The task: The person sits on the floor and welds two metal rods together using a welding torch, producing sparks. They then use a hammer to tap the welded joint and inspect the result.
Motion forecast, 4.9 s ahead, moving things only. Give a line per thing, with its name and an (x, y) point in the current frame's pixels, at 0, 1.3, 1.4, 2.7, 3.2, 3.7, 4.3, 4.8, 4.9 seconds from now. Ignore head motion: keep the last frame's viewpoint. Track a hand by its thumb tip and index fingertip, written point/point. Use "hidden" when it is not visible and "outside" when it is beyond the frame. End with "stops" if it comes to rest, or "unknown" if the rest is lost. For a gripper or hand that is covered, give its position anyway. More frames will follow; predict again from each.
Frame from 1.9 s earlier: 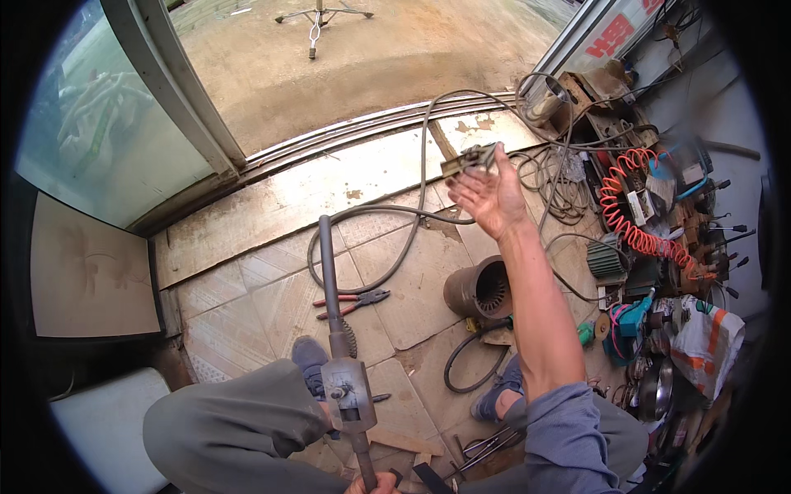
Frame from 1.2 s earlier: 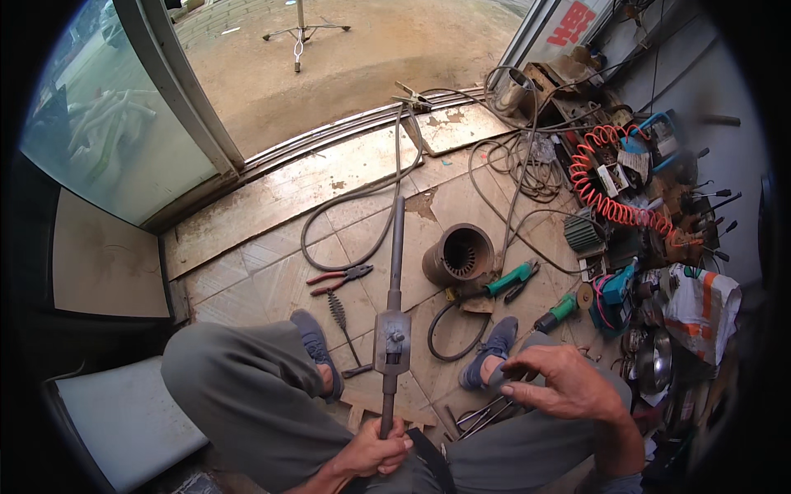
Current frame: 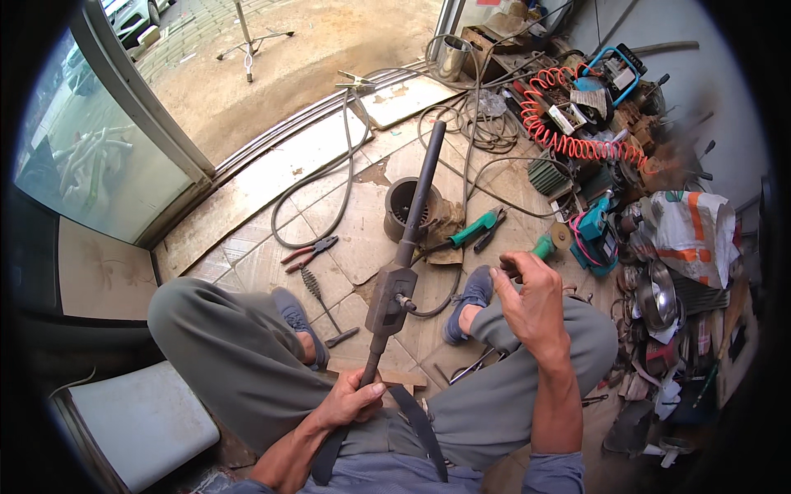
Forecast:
metal tap wrench with long handles: (392, 300) (413, 313) (412, 315) (355, 280) (404, 295) (437, 316) (401, 334) (422, 335) (421, 335)
small metal tap bit: (407, 303) hidden hidden hidden hidden hidden (387, 287) stops
left hand: (383, 384)/(375, 392) (368, 353)/(351, 363) (372, 356)/(357, 367) (350, 360)/(344, 373) (380, 364)/(369, 382) (423, 361)/(421, 369) (392, 387)/(389, 395) (410, 393)/(397, 408) (410, 392)/(396, 407)
right hand: (497, 271)/(506, 259) (524, 162)/(518, 197) (525, 158)/(518, 197) (513, 197)/(499, 210) (440, 338)/(439, 343) (565, 293)/(571, 288) (561, 296)/(570, 284) (552, 287)/(560, 277) (550, 286)/(558, 277)

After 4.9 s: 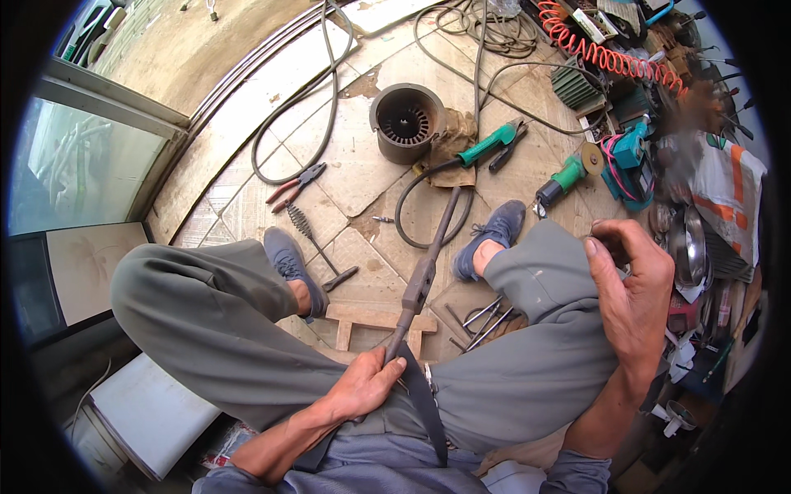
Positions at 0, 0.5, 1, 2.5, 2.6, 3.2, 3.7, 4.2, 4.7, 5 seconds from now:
metal tap wrench with long handles: (419, 285) (428, 298) (399, 239) (402, 231) (400, 224) (402, 227) (398, 226) (408, 192) (701, 293) (607, 377)
left hand: (405, 359)/(390, 375) (365, 399)/(345, 399) (263, 248)/(235, 253) (294, 246)/(272, 252) (285, 222)/(262, 233) (284, 233)/(263, 243) (258, 214)/(239, 214) (251, 196)/(240, 162) (208, 198)/(208, 164) (226, 198)/(221, 172)
right hand: (591, 246)/(602, 232) (562, 226)/(556, 172) (528, 237)/(547, 232) (561, 177)/(592, 204) (554, 184)/(577, 205) (543, 198)/(566, 209) (525, 265)/(540, 250) (539, 248)/(560, 240) (652, 355)/(641, 370) (562, 401)/(554, 412)

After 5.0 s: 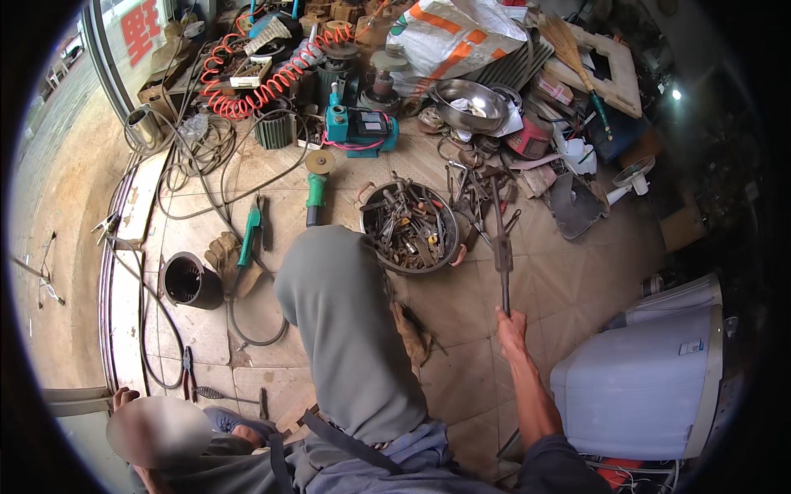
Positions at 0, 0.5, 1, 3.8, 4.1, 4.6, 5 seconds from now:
metal tap wrench with long handles: (503, 252) hidden hidden hidden hidden (413, 237) (413, 237)
brown work glove: (414, 336) (414, 336) (414, 336) (414, 336) (414, 336) (414, 336) (395, 329)
left hand: (142, 407)/(129, 395) (158, 414)/(149, 406) (163, 420)/(152, 410) (136, 443)/(127, 437) (141, 440)/(131, 432) (147, 436)/(142, 431) (152, 434)/(149, 431)
right hand: (495, 306)/(499, 319) (421, 296)/(423, 306) (399, 267)/(403, 272) (284, 230)/(286, 220) (358, 249)/(360, 244) (388, 389)/(393, 389) (406, 341)/(418, 336)

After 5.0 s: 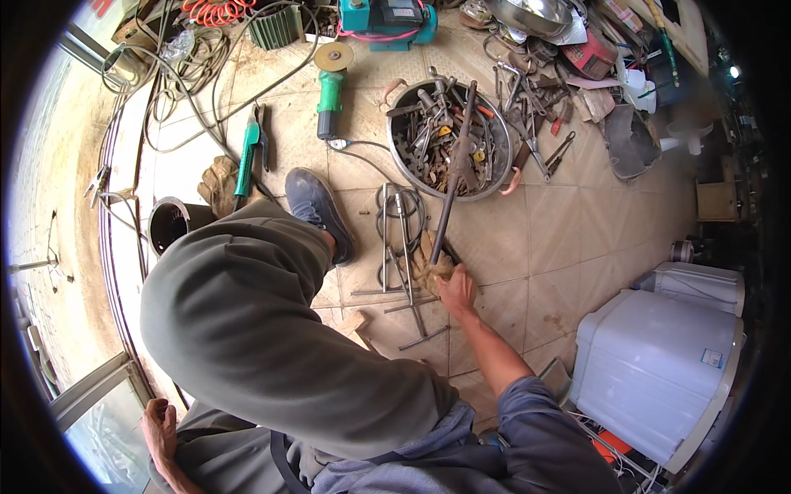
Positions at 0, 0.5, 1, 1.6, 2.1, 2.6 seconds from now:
brown work glove: (430, 264) (417, 298) (445, 284) hidden hidden (425, 301)
left hand: (168, 409)/(164, 404) (168, 408)/(165, 403) (170, 408)/(167, 402) (175, 404)/(170, 400) (180, 342)/(176, 344) (210, 323)/(198, 321)
right hand: (440, 278)/(454, 272) (434, 310)/(437, 301) (454, 268)/(460, 260) (446, 250)/(449, 244) (464, 247)/(467, 240) (596, 142)/(596, 128)

